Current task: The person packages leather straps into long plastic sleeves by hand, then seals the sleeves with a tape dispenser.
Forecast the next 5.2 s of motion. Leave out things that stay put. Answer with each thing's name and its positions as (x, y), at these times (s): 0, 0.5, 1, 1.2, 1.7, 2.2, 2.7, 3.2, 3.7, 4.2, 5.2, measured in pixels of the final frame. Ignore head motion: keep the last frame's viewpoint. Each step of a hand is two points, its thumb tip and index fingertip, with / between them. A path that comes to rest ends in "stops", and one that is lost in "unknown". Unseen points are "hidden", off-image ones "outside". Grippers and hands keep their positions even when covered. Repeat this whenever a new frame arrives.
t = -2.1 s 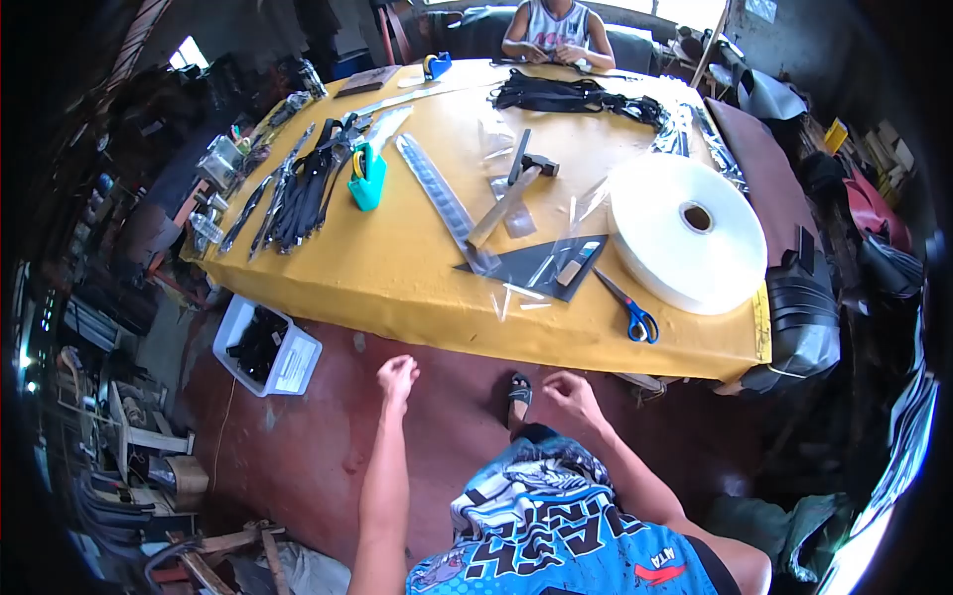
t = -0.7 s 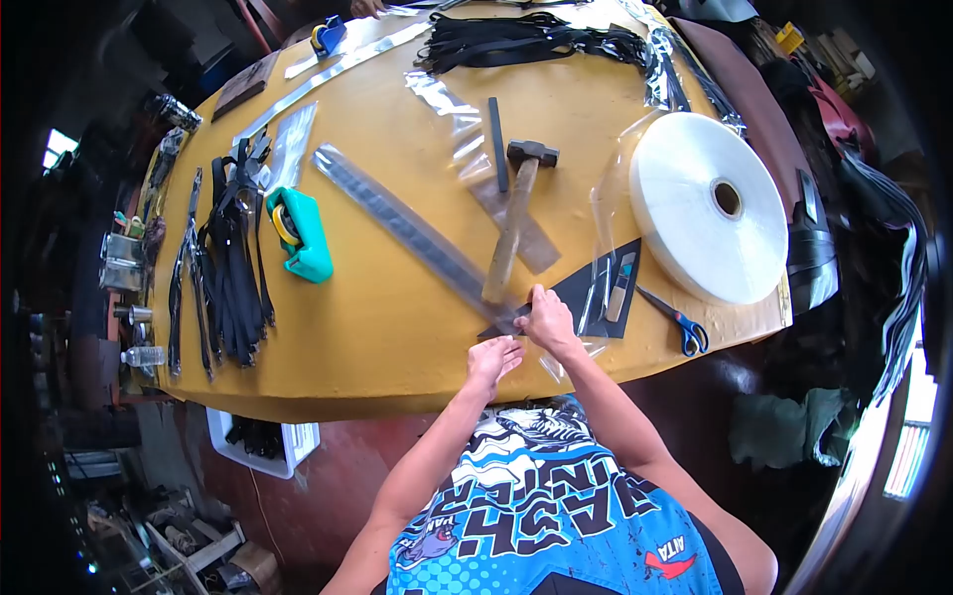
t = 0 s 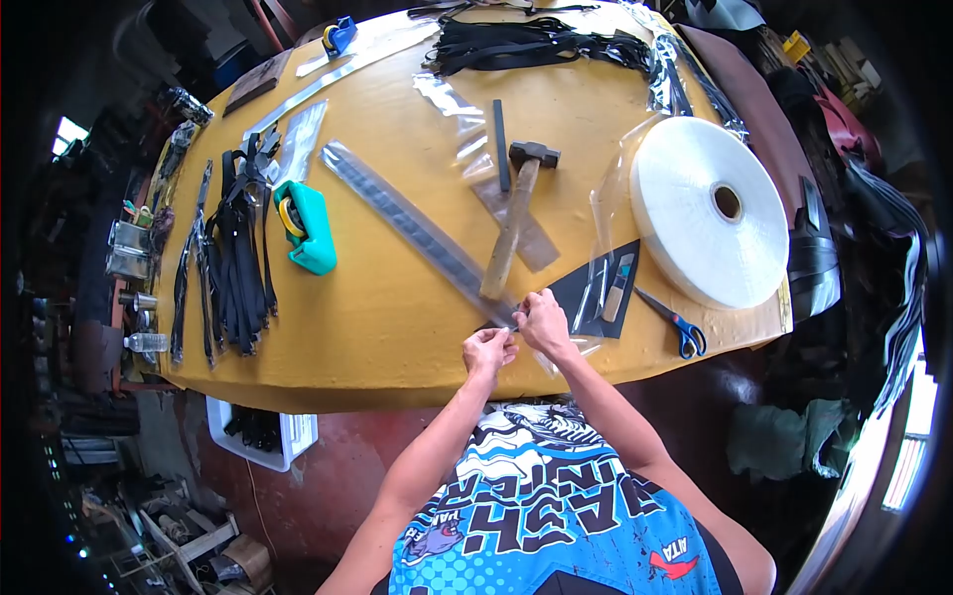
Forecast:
metal ruler wrapped in clear plastic sleeve: (418, 234) (417, 235) (412, 237) (416, 238) (424, 240) (424, 240) (431, 247) (429, 254) (435, 260) (400, 260) (313, 232)
hammer with wooden handle: (515, 214) (515, 214) (515, 214) (515, 214) (525, 215) (552, 230) (511, 234) stops
left hand: (506, 329)/(505, 333) (502, 330)/(499, 337) (505, 321)/(501, 341) (507, 327)/(499, 341) (503, 332)/(497, 341) (505, 332)/(499, 343) (503, 333)/(499, 342) (503, 339)/(497, 345) (502, 325)/(502, 324) (491, 316)/(494, 315) (343, 219)/(355, 184)
right hand: (517, 314)/(527, 311) (515, 322)/(525, 311) (513, 331)/(523, 315) (512, 323)/(526, 304) (505, 262)/(540, 216) (529, 312)/(553, 303) (517, 335)/(525, 327) (519, 336)/(522, 335) (528, 345)/(537, 325) (506, 349)/(508, 342) (418, 345)/(428, 337)

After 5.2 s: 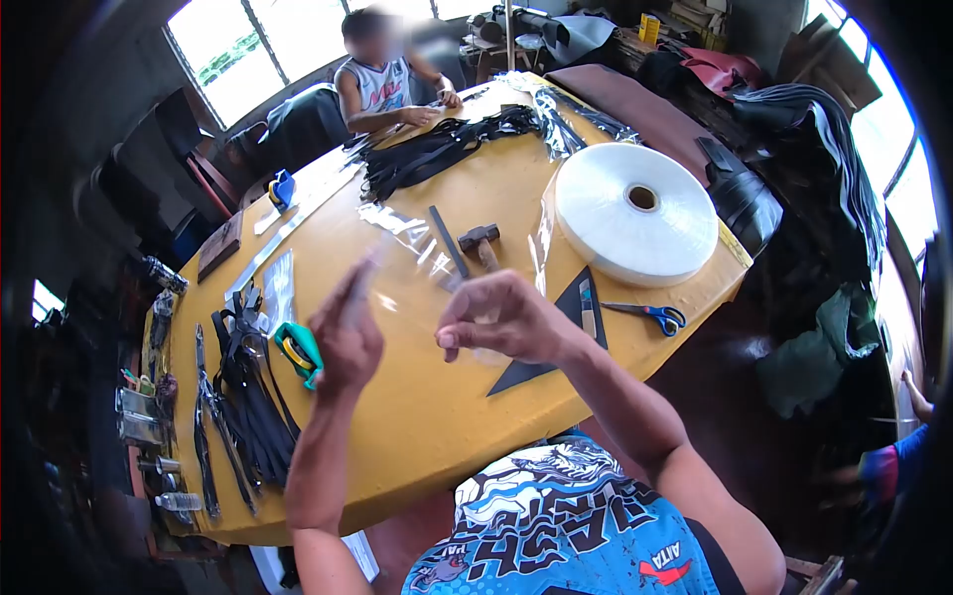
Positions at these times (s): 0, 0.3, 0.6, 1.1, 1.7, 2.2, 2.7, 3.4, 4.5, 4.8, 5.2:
metal ruler wrapped in clear plastic sleeve: (351, 297) (249, 250) (253, 230) (304, 214) (294, 256) (283, 261) (360, 294) (409, 332) (248, 257) (299, 213) (299, 240)
left hand: (362, 299)/(364, 273) (218, 202)/(246, 160) (214, 191)/(230, 154) (290, 264)/(344, 230) (327, 267)/(343, 256) (246, 231)/(264, 216) (334, 265)/(349, 253) (383, 320)/(396, 323) (225, 208)/(252, 175) (284, 215)/(322, 190) (301, 229)/(323, 209)
right hand: (442, 343)/(446, 341) (408, 331)/(414, 327) (401, 343)/(406, 344) (391, 325)/(400, 329) (434, 350)/(454, 351) (460, 373)/(479, 366) (479, 364)/(484, 358) (514, 388)/(528, 381) (389, 348)/(401, 344) (363, 289)/(383, 289) (459, 341)/(458, 271)

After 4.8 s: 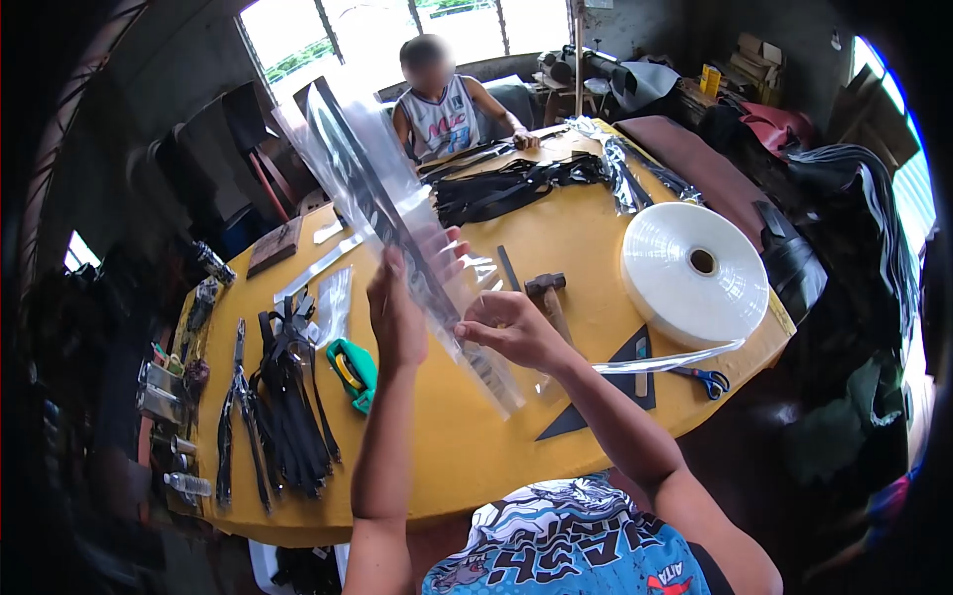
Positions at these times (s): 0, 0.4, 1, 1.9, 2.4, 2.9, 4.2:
metal ruler wrapped in clear plastic sleeve: (402, 245) (398, 272) (389, 331) (378, 281) (362, 282) (372, 289) (473, 370)
left hand: (392, 247)/(428, 226) (404, 263)/(424, 244) (394, 331)/(405, 298) (406, 297)/(424, 274) (392, 300)/(409, 275) (412, 306)/(425, 289) (442, 337)/(458, 329)
right hand: (458, 332)/(474, 333) (538, 392)/(545, 324) (812, 253)/(805, 248) (592, 374)/(604, 354) (475, 376)/(505, 354) (489, 390)/(498, 396) (574, 443)/(573, 397)

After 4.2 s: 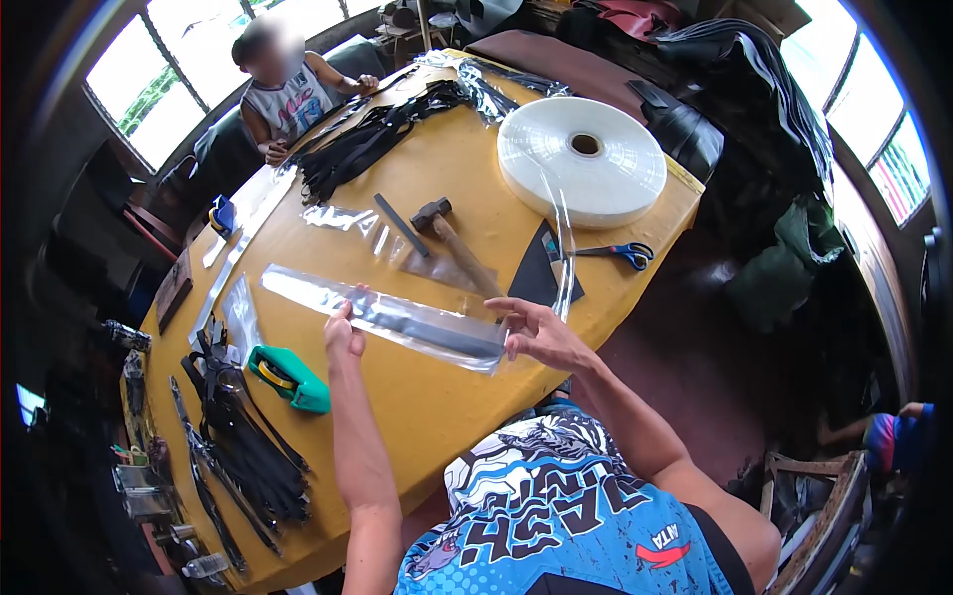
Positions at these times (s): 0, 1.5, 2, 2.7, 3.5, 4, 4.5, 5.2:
metal ruler wrapped in clear plastic sleeve: (381, 318) (298, 298) (227, 212) (193, 271) (208, 281) (204, 276) (209, 276) (229, 257)
left hand: (345, 301)/(357, 288) (308, 299)/(298, 269) (237, 203)/(258, 167) (194, 255)/(208, 227) (179, 258)/(194, 229) (180, 251)/(191, 224) (185, 254)/(199, 223) (218, 240)/(227, 214)
right hand: (505, 349)/(489, 306) (459, 347)/(462, 335) (350, 289)/(357, 293) (301, 304)/(300, 274) (561, 458)/(546, 427) (796, 354)/(802, 356) (779, 375)/(790, 343) (548, 272)/(563, 259)

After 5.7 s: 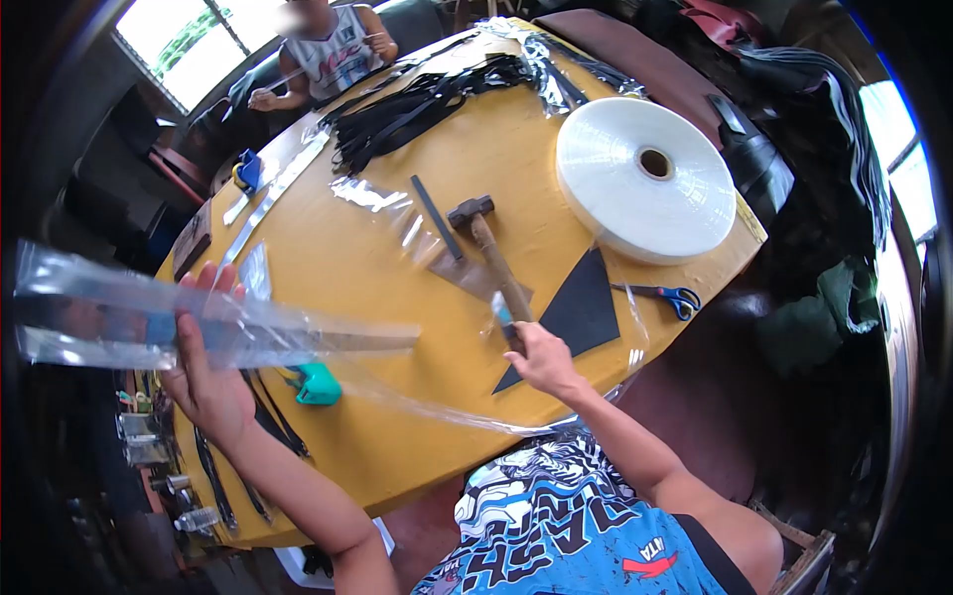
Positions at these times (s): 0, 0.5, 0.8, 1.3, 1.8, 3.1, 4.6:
metal ruler wrapped in clear plastic sleeve: (211, 333) (185, 296) (195, 303) (245, 236) (269, 307) (392, 348) (414, 383)
small knife with teal and tan handle: (508, 326) hidden hidden hidden hidden (468, 354) (468, 354)
left hand: (181, 319)/(185, 277) (180, 300)/(200, 260) (180, 302)/(202, 262) (287, 298)/(307, 279) (256, 290)/(266, 274) (354, 309)/(369, 299) (401, 383)/(404, 353)
right hand: (510, 353)/(519, 328) (338, 352)/(332, 345) (280, 349)/(283, 339) (334, 332)/(346, 338) (422, 371)/(434, 369) (475, 420)/(489, 395) (487, 462)/(486, 443)

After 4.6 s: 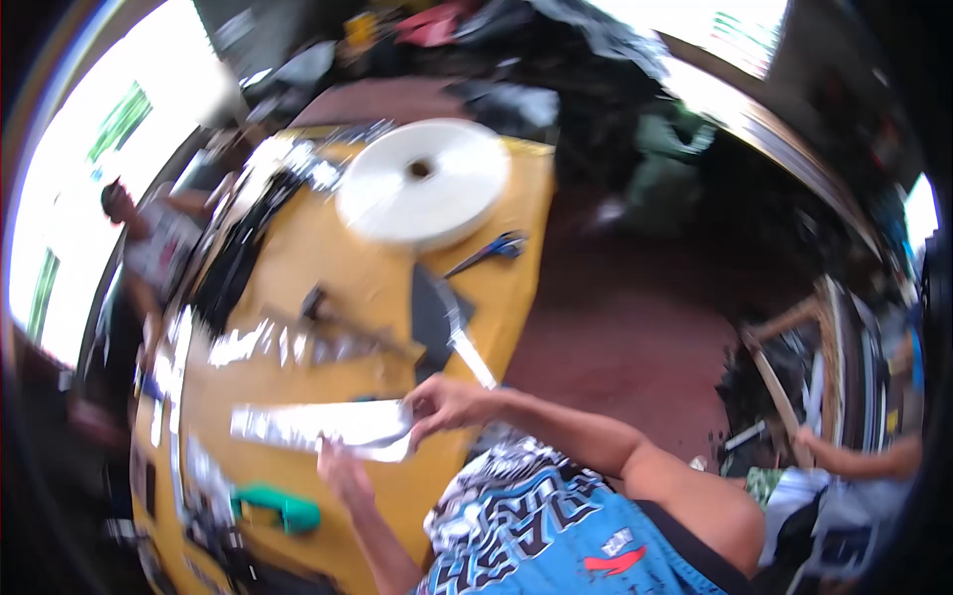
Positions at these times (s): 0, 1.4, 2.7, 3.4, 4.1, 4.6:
metal ruler wrapped in clear plastic sleeve: (328, 427) (117, 489) (151, 467) (153, 463) (150, 471) (150, 461)
left hand: (324, 439)/(318, 422) (79, 459)/(75, 427) (70, 447)/(66, 412) (71, 441)/(73, 419) (75, 448)/(74, 414) (68, 431)/(65, 398)
right hand: (412, 441)/(405, 432) (178, 485)/(186, 466) (539, 226)/(549, 206) (445, 332)/(453, 290) (484, 297)/(471, 299) (481, 459)/(456, 458)

